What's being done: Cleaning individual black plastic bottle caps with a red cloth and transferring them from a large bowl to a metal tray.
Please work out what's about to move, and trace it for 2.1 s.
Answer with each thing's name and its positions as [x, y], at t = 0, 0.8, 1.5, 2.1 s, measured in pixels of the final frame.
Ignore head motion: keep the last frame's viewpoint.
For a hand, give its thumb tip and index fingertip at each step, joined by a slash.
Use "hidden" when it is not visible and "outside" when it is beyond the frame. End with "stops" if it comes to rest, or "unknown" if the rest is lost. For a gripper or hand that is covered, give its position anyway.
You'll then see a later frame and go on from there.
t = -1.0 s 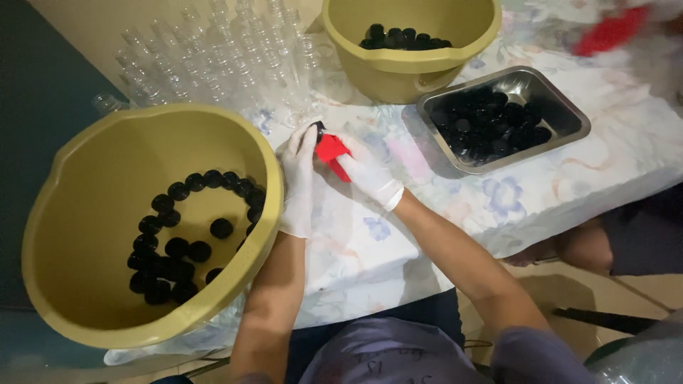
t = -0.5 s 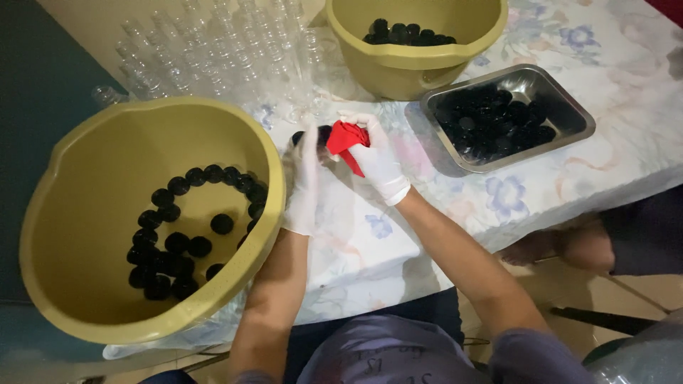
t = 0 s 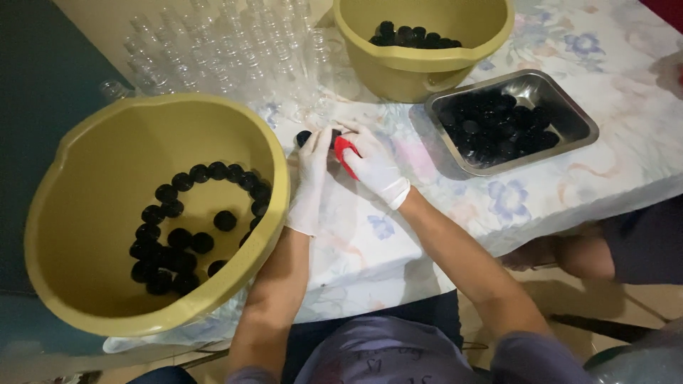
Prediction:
red cloth: [345, 153] [341, 154] [365, 155] [354, 162]
black bottle cap: [335, 138] [333, 134] [350, 142] [338, 154]
left hand: [330, 129]/[335, 128] [330, 122]/[337, 124] [353, 142]/[354, 128] [340, 129]/[348, 150]
right hand: [337, 148]/[329, 138] [344, 146]/[337, 137] [352, 146]/[349, 124] [345, 155]/[337, 123]

